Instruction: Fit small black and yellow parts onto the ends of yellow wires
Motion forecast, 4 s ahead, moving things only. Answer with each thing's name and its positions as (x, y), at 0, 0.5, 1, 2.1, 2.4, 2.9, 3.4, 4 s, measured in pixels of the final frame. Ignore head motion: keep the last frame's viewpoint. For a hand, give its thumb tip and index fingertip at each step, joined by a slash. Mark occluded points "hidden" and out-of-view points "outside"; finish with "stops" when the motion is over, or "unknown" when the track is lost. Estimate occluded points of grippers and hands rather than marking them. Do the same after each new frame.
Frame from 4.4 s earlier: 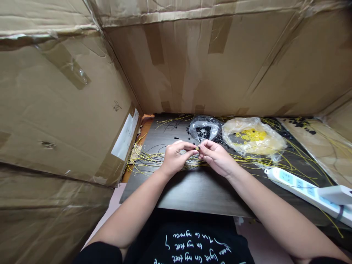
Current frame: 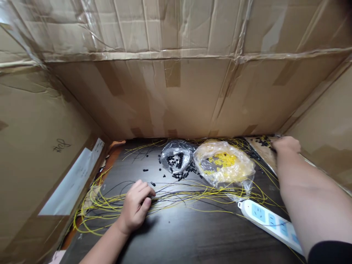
thin yellow wire: hidden hidden hidden hidden hidden hidden (97, 207) (82, 204)
left hand: (150, 199)/(154, 200) (156, 215)/(150, 222) (135, 255)/(134, 219) (132, 261)/(133, 226) (129, 255)/(129, 223) (129, 254)/(126, 221) (73, 247)/(84, 228) (70, 217)/(77, 207)

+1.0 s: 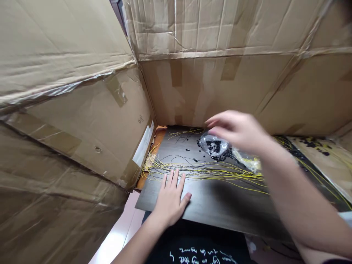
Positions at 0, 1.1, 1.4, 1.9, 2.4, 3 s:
thin yellow wire: hidden hidden hidden hidden (160, 162) (160, 153)
left hand: (189, 195)/(186, 175) (189, 197)/(187, 178) (186, 194)/(183, 176) (185, 194)/(181, 174) (157, 176)/(159, 169) (157, 157)/(159, 154)
right hand: (205, 133)/(204, 128) (158, 162)/(159, 161) (155, 158)/(157, 157) (155, 155)/(155, 155) (161, 160)/(161, 162) (170, 161)/(169, 162)

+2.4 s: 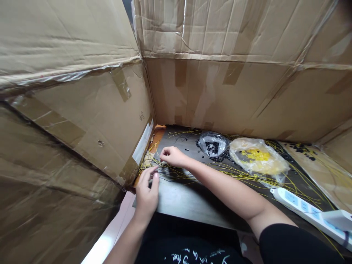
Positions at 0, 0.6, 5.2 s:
thin yellow wire: (159, 160) (162, 151) (269, 176)
left hand: (157, 174)/(159, 167) (159, 155)/(160, 151) (270, 194)/(266, 176)
right hand: (161, 158)/(161, 160) (170, 159)/(170, 160) unknown

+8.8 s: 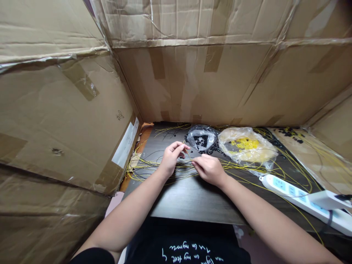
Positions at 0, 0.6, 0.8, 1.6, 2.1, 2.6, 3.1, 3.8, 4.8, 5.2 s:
thin yellow wire: (190, 152) (183, 161) (197, 145) (208, 138) (218, 147) (201, 148) (201, 151) (208, 148) (204, 156) (201, 156)
left hand: (185, 146)/(187, 149) (166, 137)/(167, 138) (161, 137)/(162, 138) (158, 136)/(156, 141) (217, 154)/(221, 149) (196, 149)/(197, 151) (196, 154)/(197, 155) (201, 160)/(201, 162) (203, 163)/(204, 163) (201, 157)/(202, 160)
right hand: (194, 164)/(193, 164) (226, 145)/(229, 149) (246, 135)/(249, 137) unknown

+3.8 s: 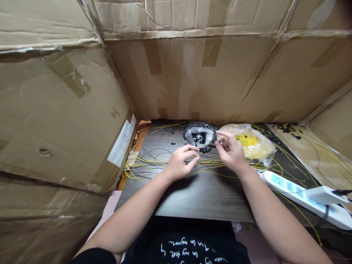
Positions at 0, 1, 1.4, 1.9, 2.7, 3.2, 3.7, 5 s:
thin yellow wire: (206, 146) (202, 154) (199, 154) (199, 155) (196, 152) stops
right hand: (216, 144)/(217, 133) (205, 154)/(205, 155) (203, 154)/(199, 149) (202, 154)/(200, 152) (199, 153)/(198, 155) stops

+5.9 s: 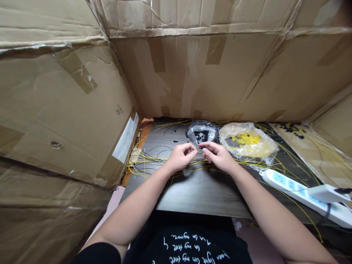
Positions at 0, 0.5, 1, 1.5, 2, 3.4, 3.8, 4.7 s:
thin yellow wire: (197, 150) (180, 136) (179, 136) (181, 136) (191, 143) (197, 149) stops
small black plastic part: hidden (182, 154) (182, 154) (181, 152) (202, 142) (201, 148) stops
left hand: (198, 152)/(195, 155) (180, 136)/(180, 138) (179, 135)/(178, 138) (181, 136)/(180, 137) (193, 143)/(191, 146) (199, 148)/(197, 152) stops
right hand: (204, 151)/(199, 148) (204, 141)/(202, 141) (199, 139)/(198, 139) (183, 153)/(182, 154) (207, 141)/(202, 144) (202, 149)/(201, 151) (203, 151)/(200, 150) (203, 153)/(199, 147)

